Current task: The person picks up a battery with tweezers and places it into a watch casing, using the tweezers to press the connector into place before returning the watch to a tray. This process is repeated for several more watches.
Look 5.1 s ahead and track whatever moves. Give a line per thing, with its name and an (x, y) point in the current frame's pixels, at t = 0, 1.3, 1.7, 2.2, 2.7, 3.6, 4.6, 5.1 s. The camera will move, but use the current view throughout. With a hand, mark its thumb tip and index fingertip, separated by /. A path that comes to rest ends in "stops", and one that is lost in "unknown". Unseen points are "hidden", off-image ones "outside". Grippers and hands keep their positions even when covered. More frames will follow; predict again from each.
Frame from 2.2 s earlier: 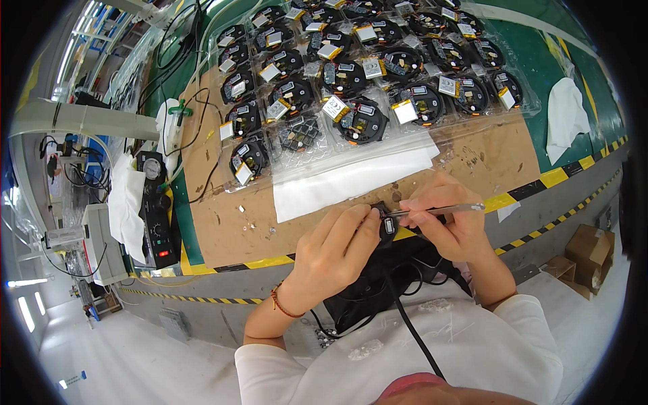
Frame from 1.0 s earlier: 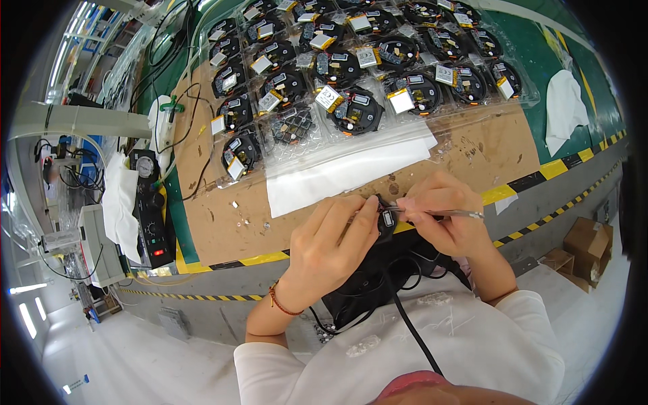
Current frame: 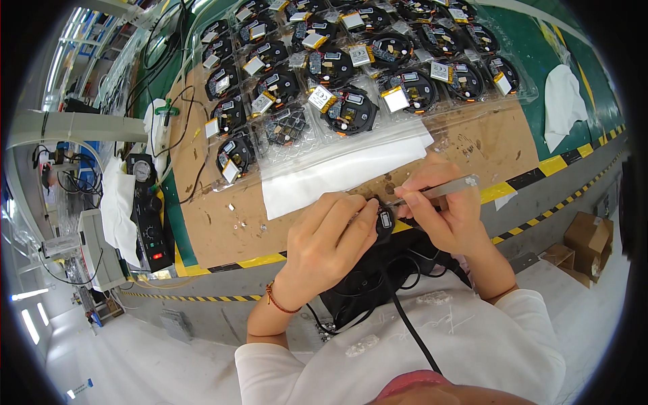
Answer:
metal tweezers: (433, 192) (440, 199) (441, 199) (467, 199) (451, 195) (441, 198) (469, 188) (443, 195)
black watch casing with battery: (381, 220) (384, 217) (384, 216) (364, 214) (283, 126) (291, 133) (287, 129) (287, 129)
black watch casing with battery: (349, 110) (349, 110) (349, 110) (349, 110) (349, 110) (349, 110) (354, 201) (376, 210)
left hand: (366, 219)/(369, 204) (372, 217)/(378, 212) (376, 220)/(374, 213) (377, 235)/(363, 201) (315, 135)/(264, 119) (305, 106)/(279, 94) (332, 192)/(349, 171) (360, 203)/(371, 196)
right hand: (404, 194)/(407, 184) (412, 200)/(415, 191) (410, 200)/(416, 190) (453, 195)/(457, 183) (429, 191)/(434, 179) (416, 194)/(423, 185) (451, 194)/(456, 176) (414, 198)/(418, 189)

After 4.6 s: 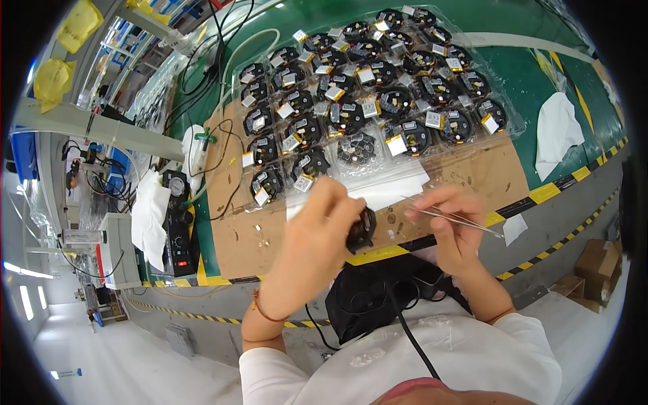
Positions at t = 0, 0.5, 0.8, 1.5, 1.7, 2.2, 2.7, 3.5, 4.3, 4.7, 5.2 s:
metal tweezers: (454, 218) (435, 225) (433, 222) (430, 221) (426, 222) (429, 230) (430, 231) (429, 231) (429, 234) (429, 235) (443, 229)
black watch casing with battery: (359, 229) (379, 238) (383, 238) (383, 242) stops
left hand: (342, 221)/(355, 204) (365, 232)/(374, 226) (373, 237)/(375, 229) (370, 241)/(380, 232) (369, 244)/(379, 235) (372, 245)/(376, 238) (372, 244)/(376, 235) (373, 245)/(377, 237) (373, 246)/(378, 239) (373, 248)/(377, 239) (376, 255)/(376, 248)
right hand: (438, 223)/(443, 208) (410, 228)/(413, 220) (406, 228)/(408, 222) (405, 227)/(408, 220) (398, 230)/(399, 223) (403, 228)/(404, 223) (402, 232)/(404, 227) (401, 233)/(402, 229) (401, 237)/(400, 227) (401, 238)/(401, 228) (417, 228)/(422, 218)

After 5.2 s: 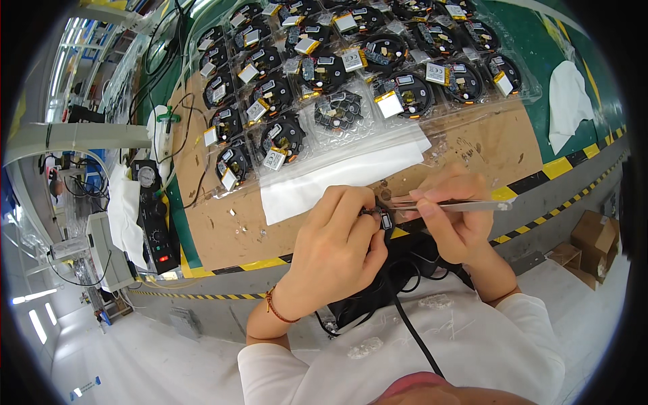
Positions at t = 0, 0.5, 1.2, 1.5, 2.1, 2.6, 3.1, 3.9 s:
metal tweezers: (451, 207) (471, 200) (460, 194) (454, 194) (457, 191) (434, 200) (430, 203) (436, 227)
black watch casing with battery: (379, 221) (352, 177) (342, 117) stops
black watch casing with battery: (323, 73) (323, 73) (325, 72) (319, 72) (356, 227) (370, 224) (374, 230) (374, 237)
left hand: (371, 233)/(371, 227) (357, 195)/(350, 158) (318, 75)/(290, 73) (310, 71)/(285, 60) (347, 223)/(347, 210) (368, 220)/(361, 208) (371, 223)/(367, 210) (364, 233)/(365, 218)
right hand: (418, 204)/(425, 193) (445, 194)/(457, 181) (434, 189)/(441, 178) (423, 188)/(435, 181) (431, 191)/(437, 178) (406, 206)/(405, 202) (397, 210)/(402, 203) (402, 236)/(402, 226)

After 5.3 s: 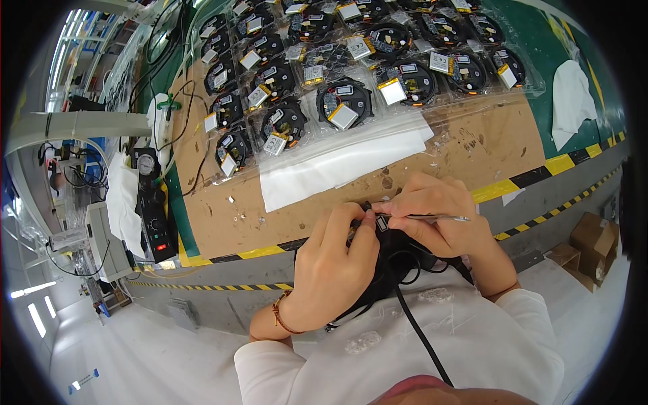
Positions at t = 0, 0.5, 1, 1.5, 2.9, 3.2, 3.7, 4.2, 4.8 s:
metal tweezers: (425, 217) (428, 217) (421, 218) (423, 214) (426, 218) (424, 219) (424, 219) (437, 206) (443, 192)
black watch casing with battery: (375, 225) (376, 226) (373, 224) (373, 227) (372, 227) (372, 226) (373, 228) (367, 233) (313, 51)
left hand: (365, 231)/(370, 221) (362, 230)/(366, 222) (361, 236)/(363, 223) (359, 240)/(361, 226) (362, 234)/(363, 226) (360, 233)/(363, 231) (363, 233)/(361, 233) (360, 260)/(362, 230) (331, 63)/(297, 35)
right hand: (389, 227)/(390, 213) (391, 229)/(391, 213) (386, 229)/(387, 213) (387, 226)/(382, 210) (391, 228)/(395, 212) (388, 230)/(395, 213) (388, 231)/(383, 214) (402, 218)/(403, 205) (418, 194)/(420, 184)

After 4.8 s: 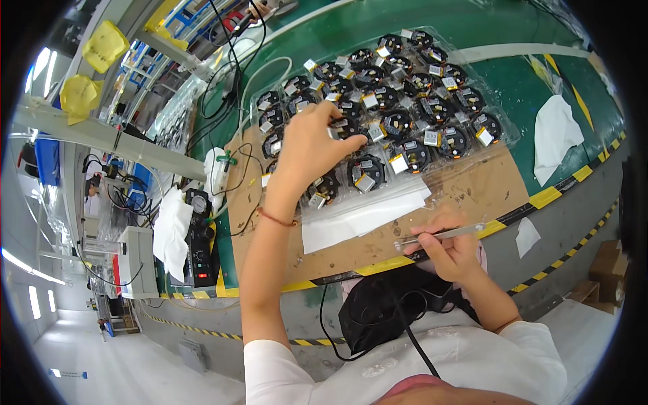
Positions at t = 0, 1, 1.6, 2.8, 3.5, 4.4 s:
metal tweezers: (440, 235) (442, 237) (441, 236) (430, 243) (429, 244) (425, 239)
black watch casing with battery: (348, 108) (338, 229) (386, 258) stops
left hand: (358, 141)/(334, 118) (320, 220)/(318, 186) (379, 252)/(384, 245) (375, 242)/(380, 236) (377, 253)/(379, 241) (380, 257)/(384, 252)
right hand: (422, 238)/(422, 230) (419, 239)/(422, 230) (418, 241)/(420, 231) (406, 248)/(408, 240) (407, 249)/(406, 244) (401, 245)/(404, 239)

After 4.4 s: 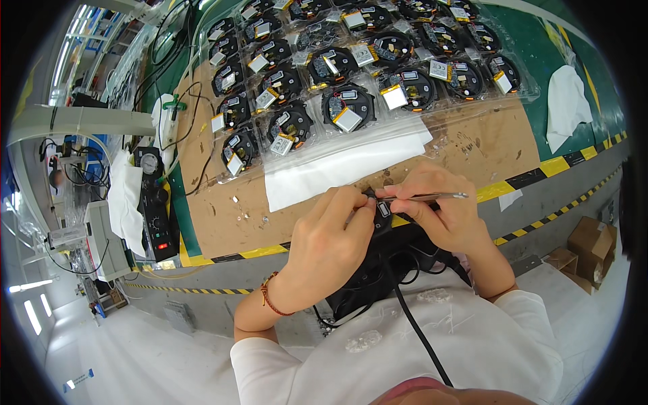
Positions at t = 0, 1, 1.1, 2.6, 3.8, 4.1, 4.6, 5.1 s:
metal tweezers: (423, 197) (447, 191) (448, 184) (455, 178) (433, 200) (430, 194) (425, 193) (435, 188)
black watch casing with battery: (377, 215) (379, 219) (379, 217) (322, 34) stops
black watch casing with battery: (309, 8) (309, 8) (309, 8) (274, 12) (379, 213) (379, 212) (379, 211) (384, 213)
left hand: (365, 215)/(370, 210) (378, 238)/(374, 216) (377, 241)/(375, 216) (264, 3)/outside (361, 216)/(369, 191) (361, 220)/(371, 196) (364, 217)/(370, 207) (372, 217)/(377, 210)
right hand: (393, 203)/(398, 196) (413, 197)/(415, 186) (417, 192)/(419, 181) (432, 174)/(437, 162) (406, 205)/(409, 195) (399, 203)/(403, 192) (394, 200)/(398, 191) (401, 195)/(407, 188)

